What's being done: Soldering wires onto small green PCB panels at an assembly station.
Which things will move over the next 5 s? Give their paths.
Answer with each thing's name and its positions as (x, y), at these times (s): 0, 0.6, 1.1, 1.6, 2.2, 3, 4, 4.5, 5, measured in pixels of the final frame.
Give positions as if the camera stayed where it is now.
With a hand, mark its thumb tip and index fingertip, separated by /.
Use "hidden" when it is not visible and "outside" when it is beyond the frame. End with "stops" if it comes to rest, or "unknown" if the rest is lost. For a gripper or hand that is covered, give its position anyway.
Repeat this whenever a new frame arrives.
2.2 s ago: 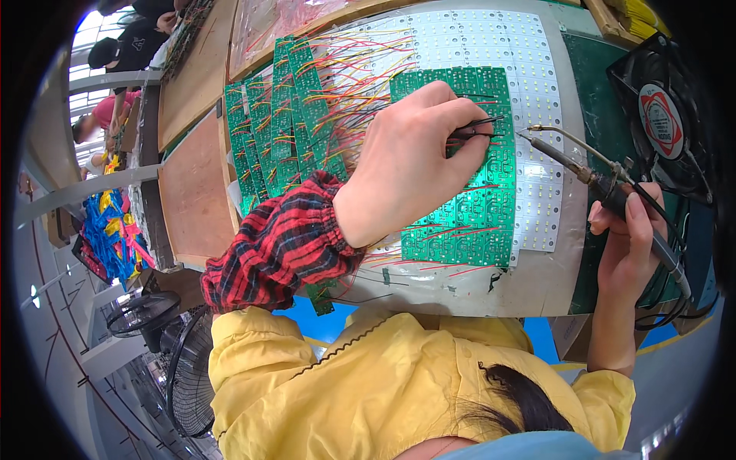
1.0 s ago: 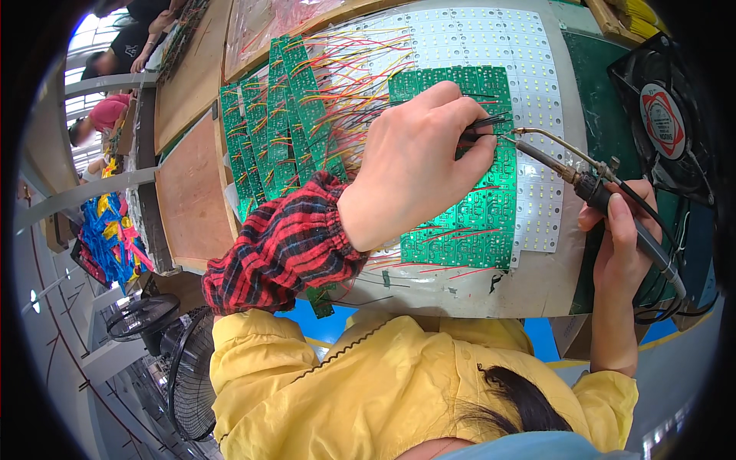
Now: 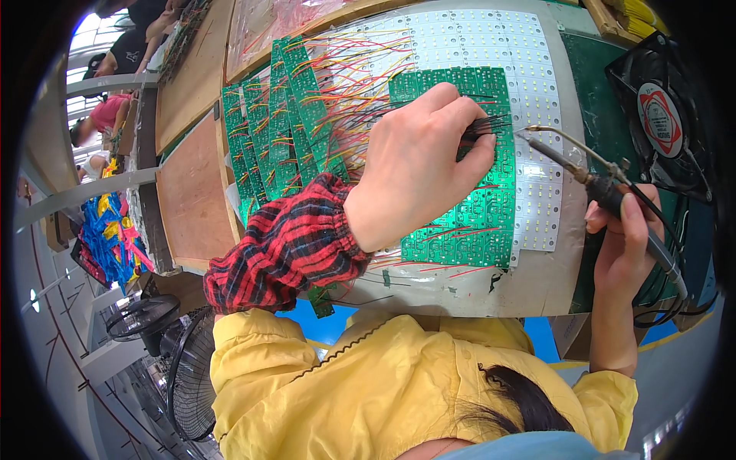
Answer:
soldering iron with solder feed tube: (606, 193) (610, 192) (536, 206) (526, 206) (552, 204) (564, 211) (550, 211) (575, 207) (578, 217)
bunch of short black wires: (476, 130) (317, 132) (400, 175) (400, 172) (403, 170) (414, 174) (421, 172) (385, 166) (454, 169)
left hand: (482, 140)/(470, 126) (342, 139)/(335, 129) (406, 181)/(399, 168) (404, 181)/(393, 168) (405, 180)/(395, 170) (422, 184)/(416, 169) (427, 179)/(417, 167) (395, 172)/(386, 162) (455, 178)/(450, 164)
right hand: (630, 197)/(617, 191) (641, 202)/(623, 190) (560, 207)/(556, 197) (547, 210)/(547, 201) (575, 211)/(566, 196) (590, 215)/(582, 205) (570, 212)/(565, 204) (601, 211)/(588, 202) (601, 222)/(595, 212)

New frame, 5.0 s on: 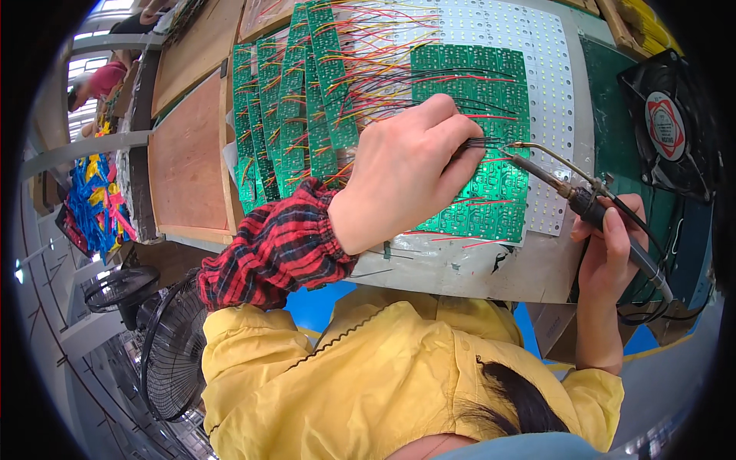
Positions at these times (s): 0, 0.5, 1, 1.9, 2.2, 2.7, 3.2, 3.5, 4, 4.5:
soldering iron with solder feed tube: (587, 206) (578, 204) (593, 203) (601, 215) (598, 215) (593, 212) (602, 213) (612, 214) (559, 230) (566, 231)
bunch of short black wires: (473, 144) (475, 145) (471, 142) (489, 145) (489, 151) (489, 149) (493, 145) (324, 85) (405, 180) (332, 179)
left hand: (472, 153)/(470, 138) (477, 150)/(468, 138) (472, 148)/(464, 135) (499, 151)/(497, 140) (498, 153)/(492, 145) (499, 150)/(491, 143) (500, 149)/(491, 139) (381, 106)/(379, 75) (414, 185)/(414, 174) (365, 178)/(375, 161)
right hand: (609, 212)/(603, 204) (599, 209)/(592, 202) (615, 212)/(604, 202) (624, 223)/(616, 214) (618, 223)/(612, 215) (612, 221)/(608, 213) (626, 221)/(613, 214) (632, 225)/(619, 210) (587, 242)/(577, 224) (591, 244)/(581, 225)

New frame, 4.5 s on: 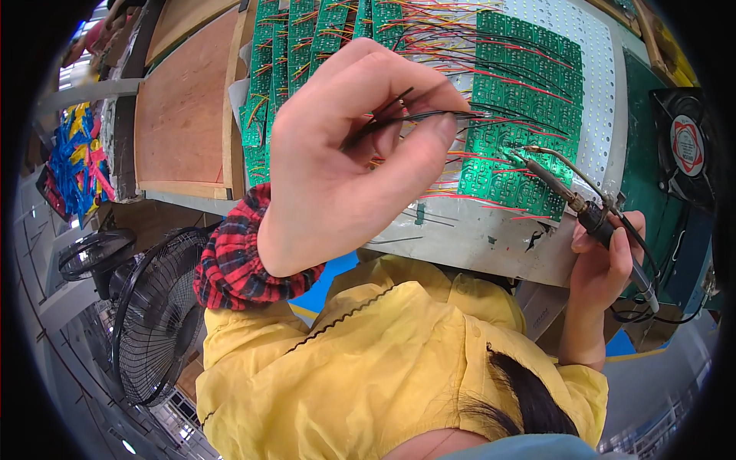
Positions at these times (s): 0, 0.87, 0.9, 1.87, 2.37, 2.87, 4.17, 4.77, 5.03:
soldering iron with solder feed tube: (596, 220) (580, 214) (581, 213) (572, 212) (567, 212) (580, 214) (589, 224) (578, 221) (583, 225)
bunch of short black wires: (385, 120) (449, 138) (449, 138) (455, 139) (457, 141) (455, 143) (487, 151) (482, 151) (479, 153)
left hand: (426, 125)/(445, 107) (458, 146)/(455, 132) (459, 147)/(455, 133) (468, 148)/(455, 137) (468, 149)/(456, 138) (466, 148)/(452, 139) (487, 159)/(488, 147) (486, 157)/(481, 148) (485, 158)/(477, 148)
right hand: (619, 235)/(608, 216) (602, 222)/(595, 212) (604, 224)/(597, 213) (599, 223)/(590, 210) (587, 221)/(588, 213) (606, 221)/(595, 207) (612, 233)/(603, 223) (593, 234)/(595, 223) (603, 237)/(597, 222)

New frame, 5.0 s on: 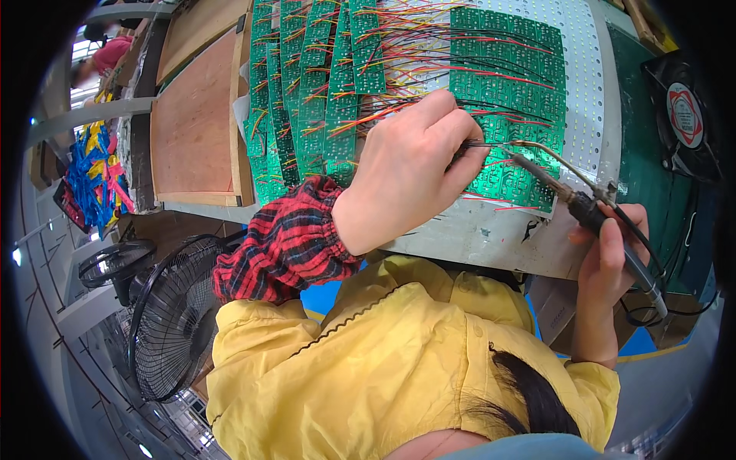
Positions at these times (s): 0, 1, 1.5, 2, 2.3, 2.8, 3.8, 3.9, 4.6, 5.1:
soldering iron with solder feed tube: (587, 210) (582, 207) (608, 209) (602, 215) (587, 208) (589, 210) (601, 211) (610, 212) (603, 219) (599, 217)
bunch of short black wires: (470, 145) (469, 144) (466, 143) (464, 138) (467, 141) (471, 143) (449, 133) (394, 111) (497, 149) (501, 148)
left hand: (477, 150)/(468, 140) (478, 147)/(469, 138) (477, 147)/(471, 138) (474, 147)/(470, 133) (481, 146)/(475, 133) (482, 145)/(475, 137) (466, 131)/(465, 124) (422, 90)/(424, 82) (506, 154)/(503, 143) (506, 152)/(496, 147)
right hand: (608, 221)/(601, 207) (604, 215)/(596, 204) (634, 221)/(620, 205) (622, 228)/(617, 213) (603, 219)/(605, 207) (608, 220)/(607, 209) (623, 221)/(612, 206) (630, 225)/(621, 209) (622, 232)/(620, 219) (615, 229)/(617, 215)

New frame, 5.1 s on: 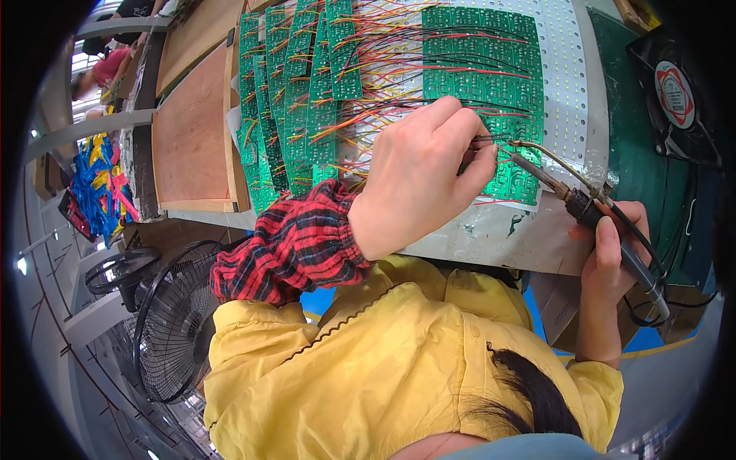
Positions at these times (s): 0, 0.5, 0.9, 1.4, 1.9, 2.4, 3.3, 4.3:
soldering iron with solder feed tube: (583, 208) (595, 210) (600, 213) (582, 210) (602, 214) (611, 216) (603, 220) (605, 221)
bunch of short black wires: (476, 144) (477, 142) (468, 140) (478, 145) (477, 142) (427, 116) (495, 155) (495, 158)
left hand: (482, 148)/(470, 144) (480, 146)/(467, 142) (477, 147)/(471, 138) (485, 147)/(477, 140) (483, 145)/(471, 141) (445, 107)/(440, 98) (506, 153)/(504, 145) (507, 152)/(500, 148)
right hand: (601, 220)/(603, 205) (616, 225)/(610, 209) (622, 228)/(615, 211) (604, 224)/(600, 205) (623, 231)/(619, 214) (631, 233)/(624, 211) (620, 235)/(618, 221) (622, 235)/(619, 221)

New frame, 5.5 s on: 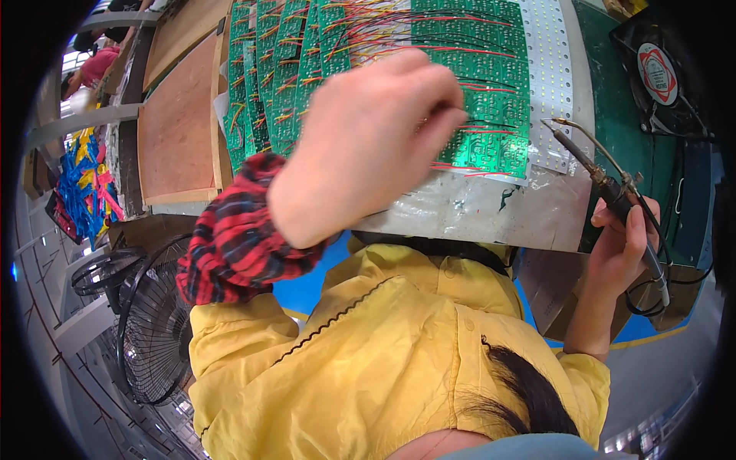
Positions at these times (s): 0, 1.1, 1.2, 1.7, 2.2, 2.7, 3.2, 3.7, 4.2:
soldering iron with solder feed tube: (618, 199) (532, 203) (532, 203) (551, 205) (582, 209) (564, 211) (554, 209) (567, 212) (613, 191)
bunch of short black wires: (431, 116) (409, 160) (409, 160) (406, 160) hidden hidden hidden hidden hidden
left hand: (448, 111)/(446, 104) (416, 155)/(414, 147) (417, 155)/(413, 147) (417, 154)/(411, 148) (375, 128)/(404, 85) (438, 160)/(442, 153) (439, 157)/(435, 153) (440, 158)/(436, 158) (441, 166)/(437, 158)
right hand: (635, 213)/(624, 190) (555, 210)/(551, 196) (555, 211)/(551, 195) (578, 211)/(568, 196) (604, 227)/(593, 203) (585, 223)/(583, 206) (573, 220)/(574, 207) (587, 218)/(578, 201) (635, 206)/(623, 191)

